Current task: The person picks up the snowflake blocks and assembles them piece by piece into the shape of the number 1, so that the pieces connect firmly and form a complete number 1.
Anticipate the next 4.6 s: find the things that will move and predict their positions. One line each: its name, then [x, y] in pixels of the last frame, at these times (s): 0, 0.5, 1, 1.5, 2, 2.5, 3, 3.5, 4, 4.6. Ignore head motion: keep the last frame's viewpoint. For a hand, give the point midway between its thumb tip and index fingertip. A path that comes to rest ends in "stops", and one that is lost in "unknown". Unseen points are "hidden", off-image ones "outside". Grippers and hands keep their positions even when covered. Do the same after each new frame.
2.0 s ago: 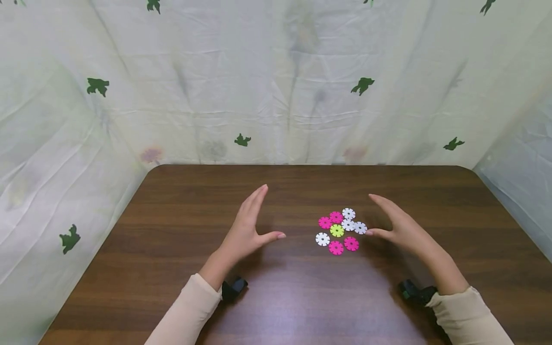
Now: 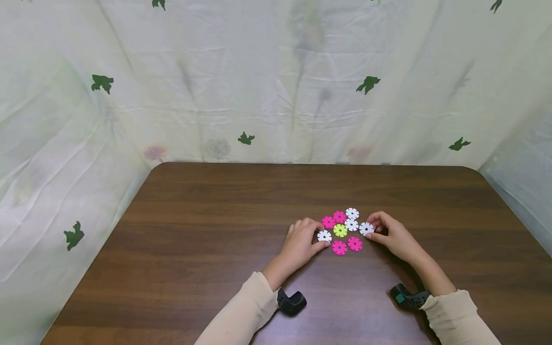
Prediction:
white snowflake block: [324, 237] [325, 225] [318, 212] [314, 201] [317, 203] [317, 204] [316, 204] [315, 203] [308, 209] [302, 204]
white snowflake block: [367, 229] [365, 222] [355, 204] [338, 197] [332, 199] [330, 201] [330, 201] [327, 200] [321, 205] [314, 200]
left hand: [318, 236] [319, 226] [311, 213] [308, 202] [310, 204] [311, 206] [310, 207] [310, 205] [313, 207] [307, 202]
right hand: [358, 228] [359, 221] [349, 205] [334, 198] [326, 201] [325, 203] [324, 203] [323, 201] [317, 202] [329, 202]

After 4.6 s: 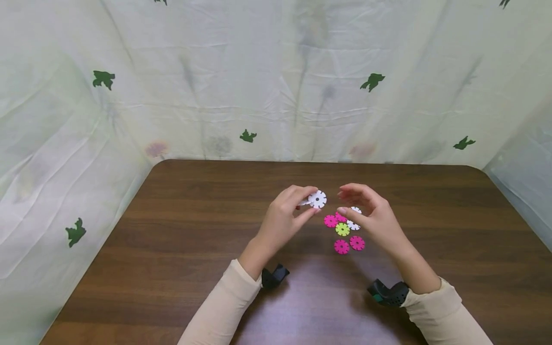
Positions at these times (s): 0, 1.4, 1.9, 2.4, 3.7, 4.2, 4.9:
pink snowflake block: [357, 243] [358, 243] [359, 241] [358, 212] [333, 198] [331, 201] [329, 199]
right hand: [332, 201] [348, 242] [349, 237] [353, 215] [328, 200] stops

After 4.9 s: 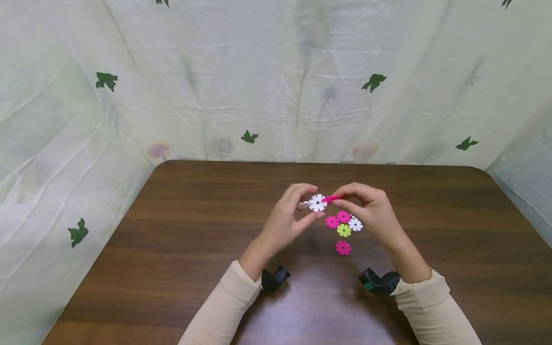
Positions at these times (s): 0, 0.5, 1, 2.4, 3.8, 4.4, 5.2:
white snowflake block: [304, 205] [303, 213] [299, 212] [291, 207] [292, 209] [293, 210] [299, 211]
white snowflake block: [318, 202] [312, 208] [307, 207] [299, 201] [301, 203] [302, 204] [305, 206]
pink snowflake block: [329, 199] [325, 202] [321, 204] [311, 196] [313, 198] [314, 200] [318, 203]
pink snowflake block: [343, 247] [343, 247] [343, 247] [343, 249] [343, 210] [332, 197] [330, 203]
left hand: [313, 203] [315, 206] [311, 205] [302, 198] [304, 200] [306, 201] [309, 206]
right hand: [326, 203] [321, 202] [321, 204] [333, 247] [335, 211] [327, 200] [324, 204]

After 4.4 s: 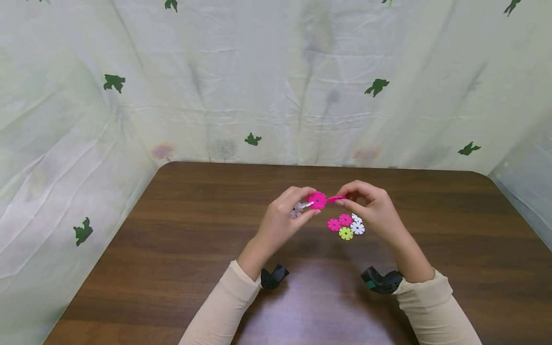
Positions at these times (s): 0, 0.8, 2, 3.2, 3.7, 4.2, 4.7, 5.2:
pink snowflake block: [317, 201] [321, 205] [317, 208] [307, 209] stops
pink snowflake block: [336, 198] [334, 204] [329, 205] [321, 207] stops
white snowflake block: [358, 228] [358, 228] [358, 228] [358, 228] [358, 228] [357, 228] [359, 228] [361, 213]
right hand: [330, 202] [328, 206] [324, 204] [342, 199] [351, 212] [347, 226] [349, 224] [355, 211]

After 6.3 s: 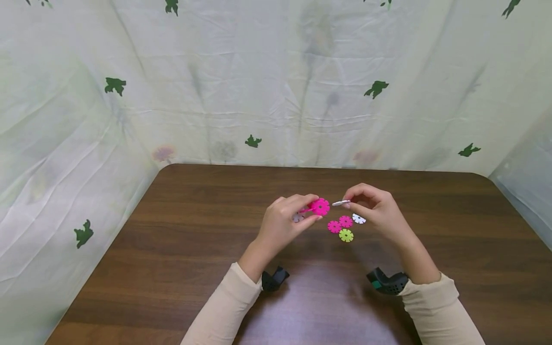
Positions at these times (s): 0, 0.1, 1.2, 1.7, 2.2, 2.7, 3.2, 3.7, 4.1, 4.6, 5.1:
pink snowflake block: [306, 210] [307, 211] [308, 212] [308, 212] [307, 211] [307, 210] [305, 216] [301, 218] [298, 216] [294, 212] [293, 212]
pink snowflake block: [320, 207] [321, 208] [322, 209] [321, 211] [321, 209] [321, 210] [316, 212] [311, 214] [307, 211] [304, 208] [302, 207]
white snowflake block: [341, 202] [341, 203] [336, 208] [335, 209] [332, 207] [333, 206] [329, 208] [323, 210] [319, 206] [315, 203] [314, 202]
right hand: [336, 204] [336, 204] [333, 211] [331, 211] [329, 210] [329, 208] [324, 205] [321, 206] [330, 201] [339, 217] [337, 228]

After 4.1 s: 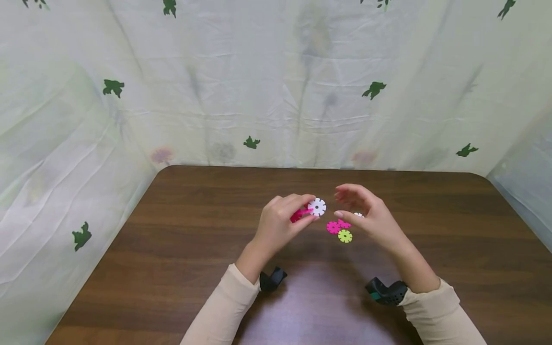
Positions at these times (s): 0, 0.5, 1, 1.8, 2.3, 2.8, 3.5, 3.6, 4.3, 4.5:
yellow-green snowflake block: [345, 236] [345, 236] [345, 236] [347, 236] [348, 221] [341, 205] [332, 204] [332, 204] [329, 208] [328, 207]
right hand: [328, 202] [337, 217] [336, 229] [336, 233] [340, 220] [334, 206] [326, 206] stops

